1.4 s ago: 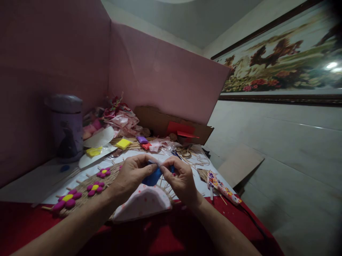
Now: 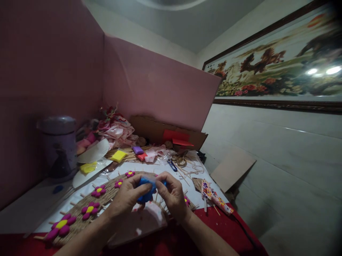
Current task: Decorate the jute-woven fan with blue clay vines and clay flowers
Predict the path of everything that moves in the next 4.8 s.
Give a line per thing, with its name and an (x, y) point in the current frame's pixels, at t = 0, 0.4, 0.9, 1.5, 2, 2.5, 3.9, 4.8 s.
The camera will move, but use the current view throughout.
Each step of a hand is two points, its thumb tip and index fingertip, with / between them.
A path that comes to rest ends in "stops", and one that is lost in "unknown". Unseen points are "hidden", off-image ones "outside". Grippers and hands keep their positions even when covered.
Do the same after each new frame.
left hand: (156, 184)/(155, 184) (155, 180)/(155, 180) (153, 179)/(154, 181) (152, 176)/(152, 181) (153, 176)/(153, 180) (154, 179)/(153, 181) (152, 176)/(150, 180) (151, 177)/(151, 179)

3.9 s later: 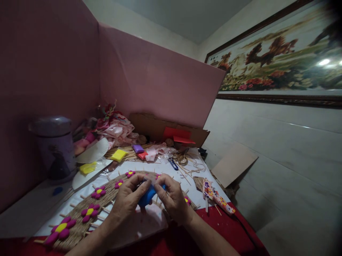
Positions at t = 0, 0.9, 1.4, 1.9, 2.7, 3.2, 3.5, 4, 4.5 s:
blue clay packet: (147, 195) (148, 193) (146, 193) (132, 169) (116, 150) stops
small piece of blue clay: (164, 187) (166, 186) (165, 188) (172, 174) (152, 163) (136, 155) (140, 170) (146, 175) (151, 178)
left hand: (152, 180)/(150, 182) (151, 180)/(151, 181) (149, 178)/(150, 180) (135, 159)/(134, 161) (164, 179)/(167, 176) (144, 153)/(143, 155) (147, 168)/(148, 174) (160, 175)/(165, 169) (162, 177)/(165, 173)
right hand: (156, 186)/(157, 191) (156, 185)/(158, 190) (156, 186)/(158, 191) (166, 173)/(163, 170) (178, 170)/(159, 164) (185, 164)/(174, 159) (191, 152)/(181, 154) (201, 148)/(193, 152) (194, 159)/(189, 161)

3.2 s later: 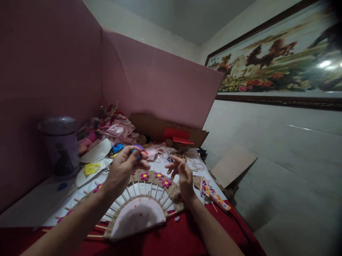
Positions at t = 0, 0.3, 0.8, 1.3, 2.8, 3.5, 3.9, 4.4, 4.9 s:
small piece of blue clay: (136, 153) (139, 167) (145, 172) (150, 175) (150, 176) (152, 175) (153, 174) (149, 175) (152, 176)
left hand: (143, 151)/(143, 153) (146, 165)/(147, 171) (158, 172)/(163, 167) (160, 174)/(163, 171) (151, 169)/(154, 167) (153, 173)/(153, 170) (154, 173)/(154, 171) (152, 172)/(154, 172) (154, 172)/(154, 173)
right hand: (182, 162)/(172, 158) (188, 151)/(179, 153) (198, 148)/(190, 151) (192, 158)/(187, 160) (186, 160)/(183, 162) stops

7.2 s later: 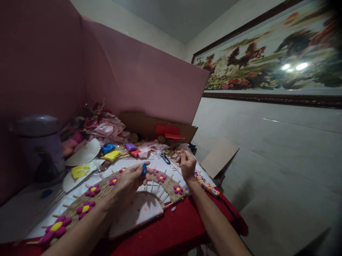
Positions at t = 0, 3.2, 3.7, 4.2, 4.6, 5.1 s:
small piece of blue clay: (144, 169) hidden hidden (163, 165) (160, 173) (160, 173)
left hand: (147, 165)/(150, 162) (159, 151)/(166, 145) unknown
right hand: (181, 150)/(176, 154) (167, 160)/(162, 143) unknown

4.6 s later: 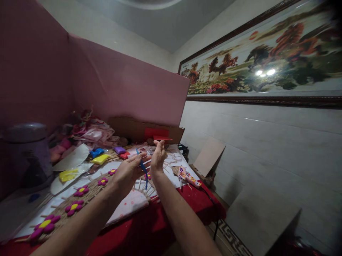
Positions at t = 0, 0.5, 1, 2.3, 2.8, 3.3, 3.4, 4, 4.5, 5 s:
small piece of blue clay: (144, 169) (144, 168) (143, 164) (146, 170) (142, 169) (133, 168) (133, 167) (135, 164) (125, 172) (129, 169)
left hand: (144, 156)/(147, 154) (139, 149)/(148, 149) (147, 160)/(147, 154) (147, 167)/(143, 156) (130, 149)/(138, 149) (112, 145)/(128, 146) (113, 144)/(129, 146) (123, 156)/(137, 160) (117, 155)/(131, 158) (115, 154)/(131, 157)
right hand: (164, 140)/(154, 140) (143, 157)/(143, 159) (147, 157)/(146, 158) (148, 162)/(148, 164) (138, 165)/(140, 164) (132, 165)/(126, 161) (131, 164)/(127, 163) (138, 160)/(140, 159) (130, 174)/(124, 162) (134, 171)/(131, 169)

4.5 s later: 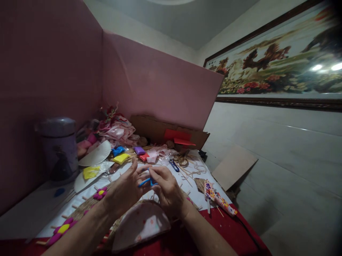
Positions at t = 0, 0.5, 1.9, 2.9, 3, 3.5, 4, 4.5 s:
small piece of blue clay: (148, 182) (152, 179) (154, 177) (150, 181) (155, 177) (168, 173) (155, 178) (167, 173)
left hand: (140, 159)/(154, 165) (137, 158)/(153, 163) (156, 179)/(158, 177) (143, 165)/(166, 174) (140, 164)/(166, 173) (136, 162)/(163, 166) (135, 162)/(161, 165) (158, 189)/(169, 176)
right hand: (153, 186)/(147, 170) (157, 183)/(154, 180) (158, 178)/(154, 176) (157, 183)/(150, 180) (161, 178)/(157, 178) (169, 176)/(166, 172) (163, 180)/(157, 178) (171, 176)/(167, 173)

